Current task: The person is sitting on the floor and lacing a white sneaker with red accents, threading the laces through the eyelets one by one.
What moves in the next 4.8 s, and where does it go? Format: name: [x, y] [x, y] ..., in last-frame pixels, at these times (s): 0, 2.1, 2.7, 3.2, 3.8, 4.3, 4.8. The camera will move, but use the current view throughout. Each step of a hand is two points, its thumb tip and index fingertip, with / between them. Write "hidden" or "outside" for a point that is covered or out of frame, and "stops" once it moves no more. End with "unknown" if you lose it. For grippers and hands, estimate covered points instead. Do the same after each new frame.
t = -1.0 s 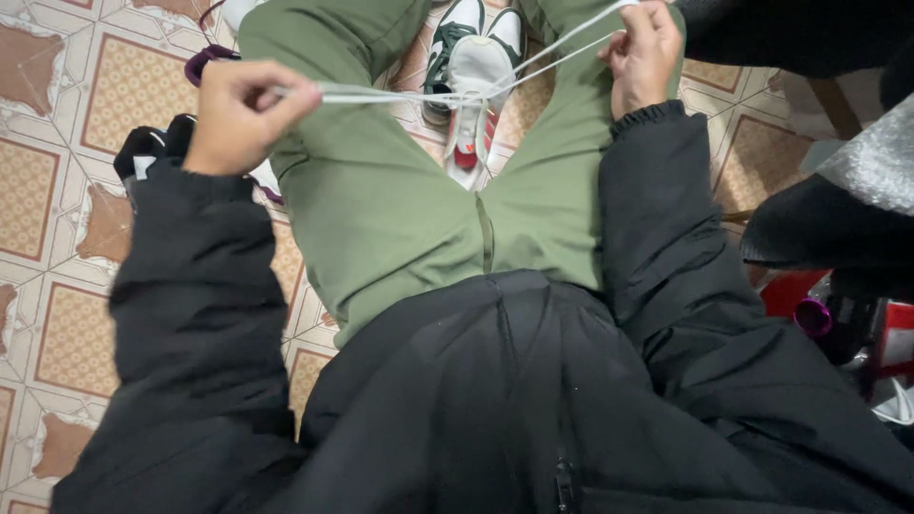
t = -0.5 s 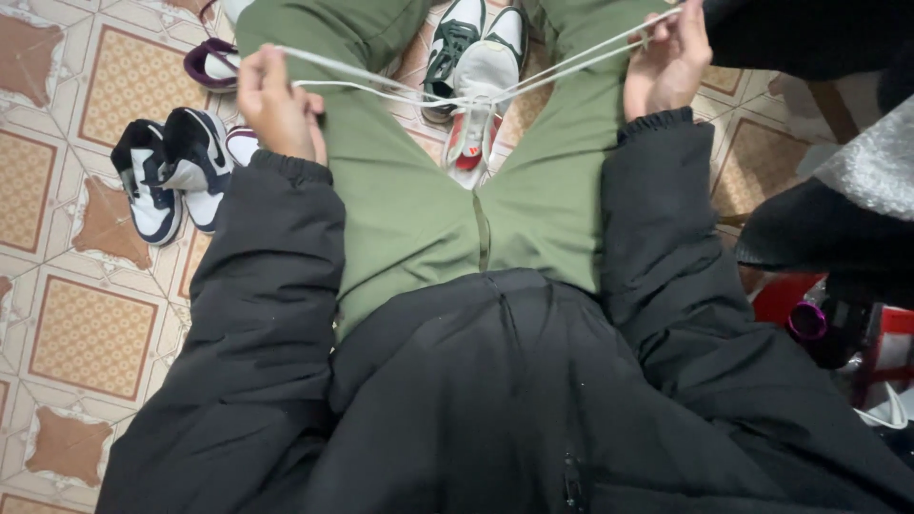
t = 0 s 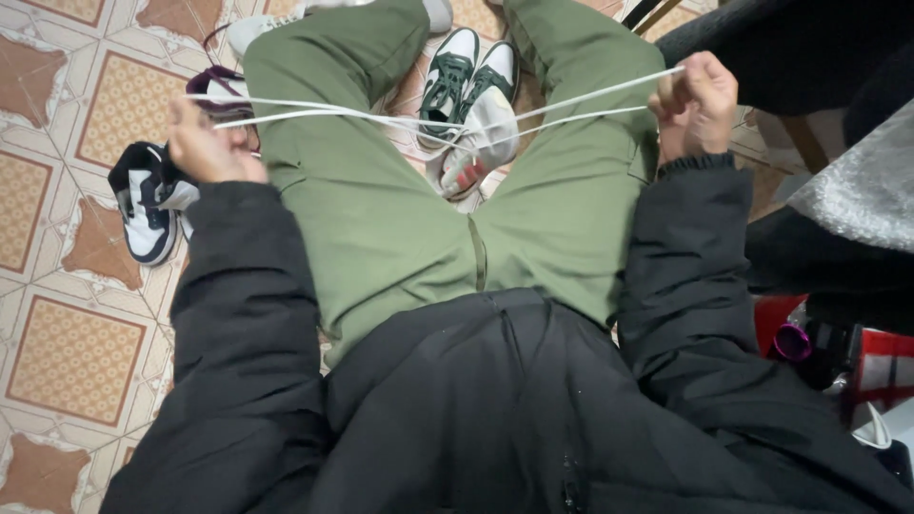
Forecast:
white sneaker with red accents: [478, 143] [421, 88] [436, 105] [441, 109] [433, 107] [429, 106] [443, 112]
white shoelace: [464, 133] hidden [563, 186] [556, 163] [560, 157] stops
left hand: [178, 100]/[190, 100] [392, 121]/[391, 145] [419, 144]/[402, 171] [436, 148]/[410, 167] [448, 153]/[439, 148] [441, 150]/[438, 145] [431, 140]/[423, 143]

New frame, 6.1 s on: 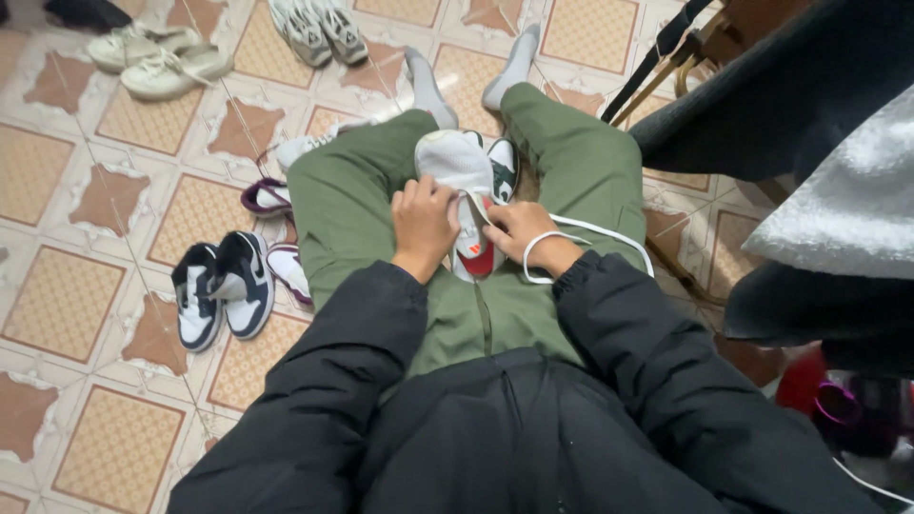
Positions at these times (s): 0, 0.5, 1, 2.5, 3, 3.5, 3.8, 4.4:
white sneaker with red accents: [461, 193] [460, 186] [480, 163] hidden [425, 235] [435, 229] [448, 223] [464, 232]
white shoelace: [568, 224] [562, 225] [553, 196] hidden hidden [404, 160] [451, 195] [467, 199]
left hand: [454, 200]/[450, 197] [467, 186]/[466, 187] [460, 158]/[467, 153] unknown
right hand: [489, 229]/[499, 229] [482, 232]/[499, 232] [503, 217]/[504, 208] [503, 219]/[495, 202] [411, 214]/[419, 208] [437, 214]/[434, 203] [457, 182]/[455, 197] [476, 174]/[460, 190]

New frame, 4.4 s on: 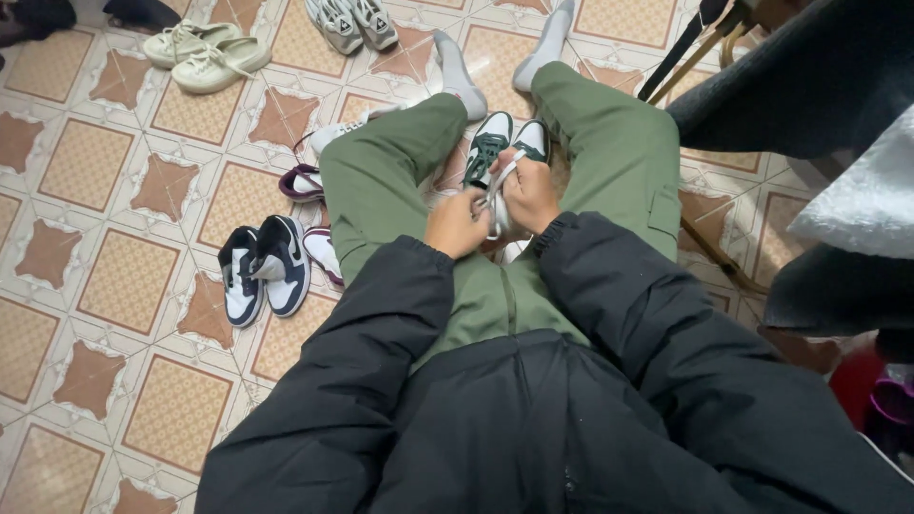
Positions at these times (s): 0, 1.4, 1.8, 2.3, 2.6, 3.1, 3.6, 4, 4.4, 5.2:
white sneaker with red accents: [496, 217] [496, 218] [496, 218] [498, 219] [494, 218] [495, 223] [500, 225] [495, 231] [494, 237] [482, 194]
white shoelace: [498, 183] [499, 176] [503, 170] [498, 163] [491, 167] [482, 170] [479, 174] [483, 177] [489, 188] [479, 177]
left hand: [486, 214]/[482, 202] [506, 210]/[481, 219] [497, 202]/[488, 214] [479, 191]/[482, 182] [471, 184]/[480, 174] [471, 180]/[480, 173] [475, 173]/[484, 189] [479, 173]/[487, 195] [485, 190]/[491, 207] [472, 184]/[480, 192]
right hand: [507, 156]/[491, 174] [511, 148]/[489, 173] [512, 145]/[489, 168] [513, 138]/[493, 162] [513, 138]/[493, 164] [500, 167]/[488, 161] [497, 192]/[494, 185] [489, 202]/[500, 200] [489, 206]/[500, 202] [493, 174]/[493, 176]

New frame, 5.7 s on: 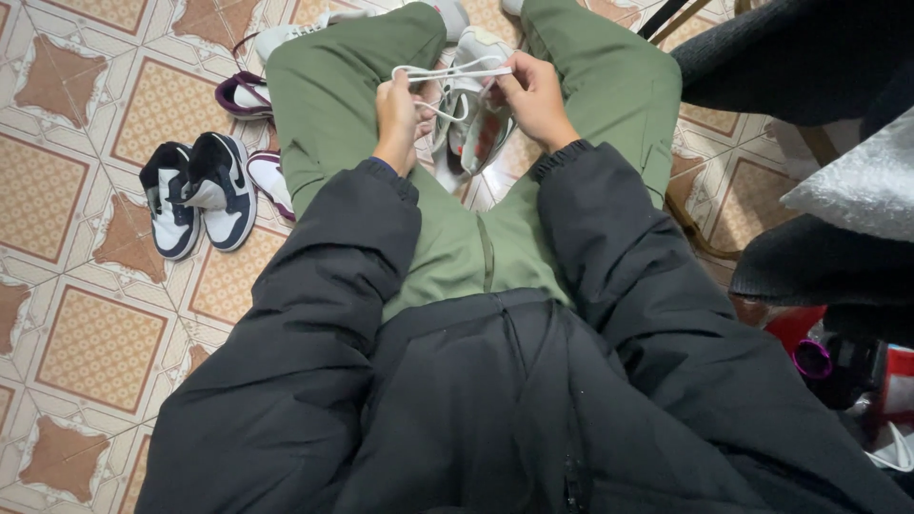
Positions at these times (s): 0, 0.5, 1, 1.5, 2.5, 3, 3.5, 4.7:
white sneaker with red accents: [478, 111] [479, 107] [464, 116] [465, 108] [464, 100] [465, 97] [469, 105] [477, 179]
white shoelace: [450, 77] [476, 81] [458, 100] [452, 93] [462, 85] [464, 86] [466, 108] hidden
left hand: [398, 71]/[415, 85] [458, 114]/[451, 113] [468, 133]/[461, 139] [456, 124]/[458, 129] [469, 116]/[460, 123] [467, 118]/[457, 122] [469, 131]/[464, 125] [474, 164]/[466, 165]
right hand: [498, 73]/[493, 80] [500, 68]/[501, 76] [478, 95]/[479, 102] [478, 96]/[472, 81] [476, 100]/[475, 97] [478, 106]/[482, 99] [484, 109]/[472, 102] [482, 142]/[488, 140]

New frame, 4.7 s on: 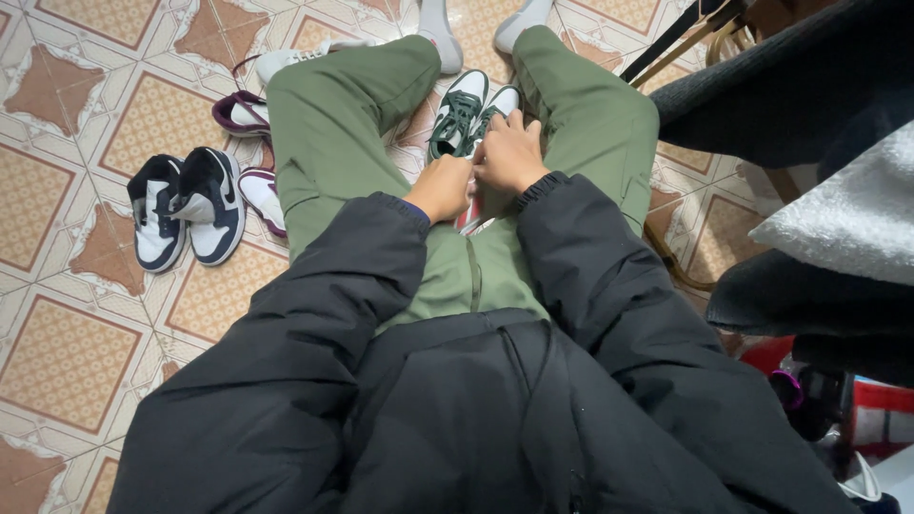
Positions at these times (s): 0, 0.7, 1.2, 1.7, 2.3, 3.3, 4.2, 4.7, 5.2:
white shoelace: hidden hidden [477, 156] [477, 159] [481, 161] [443, 178] [356, 106] [359, 109] [374, 101]
left hand: [470, 189]/[462, 190] [471, 196]/[464, 194] [473, 197]/[467, 193] [479, 197]/[472, 189] [476, 197]/[476, 192] [341, 81]/[313, 67] [411, 110]/[407, 117] [414, 94]/[419, 111] [429, 99]/[435, 119]
right hand: [478, 169]/[483, 167] [484, 181]/[479, 178] [484, 169]/[478, 166] [497, 184]/[484, 177] [502, 186]/[493, 182] [496, 186]/[490, 183] [499, 187]/[490, 184] [494, 187]/[485, 177] [480, 181]/[480, 175]

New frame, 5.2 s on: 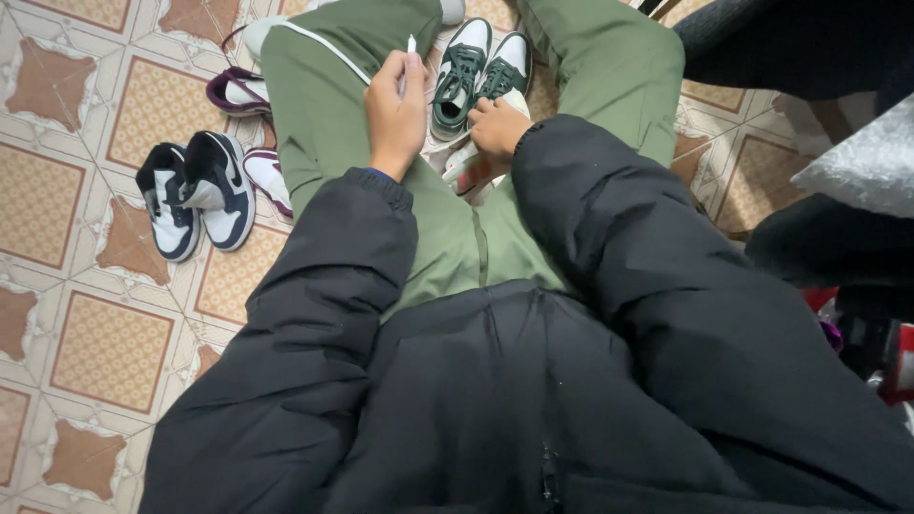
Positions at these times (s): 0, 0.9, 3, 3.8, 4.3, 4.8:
white sneaker with red accents: [480, 157] [502, 176] stops
white shoelace: [354, 69] [404, 91] outside [558, 3] [465, 66] [512, 76]
left hand: [414, 61]/[423, 82] [286, 33]/[314, 42] [202, 96]/[248, 159] outside/[600, 10] outside/[396, 14] [444, 68]/[432, 81]
right hand: [485, 143]/[485, 135] [503, 89]/[502, 121] outside [536, 85]/[487, 66] [524, 73]/[528, 126] [603, 38]/[575, 85]

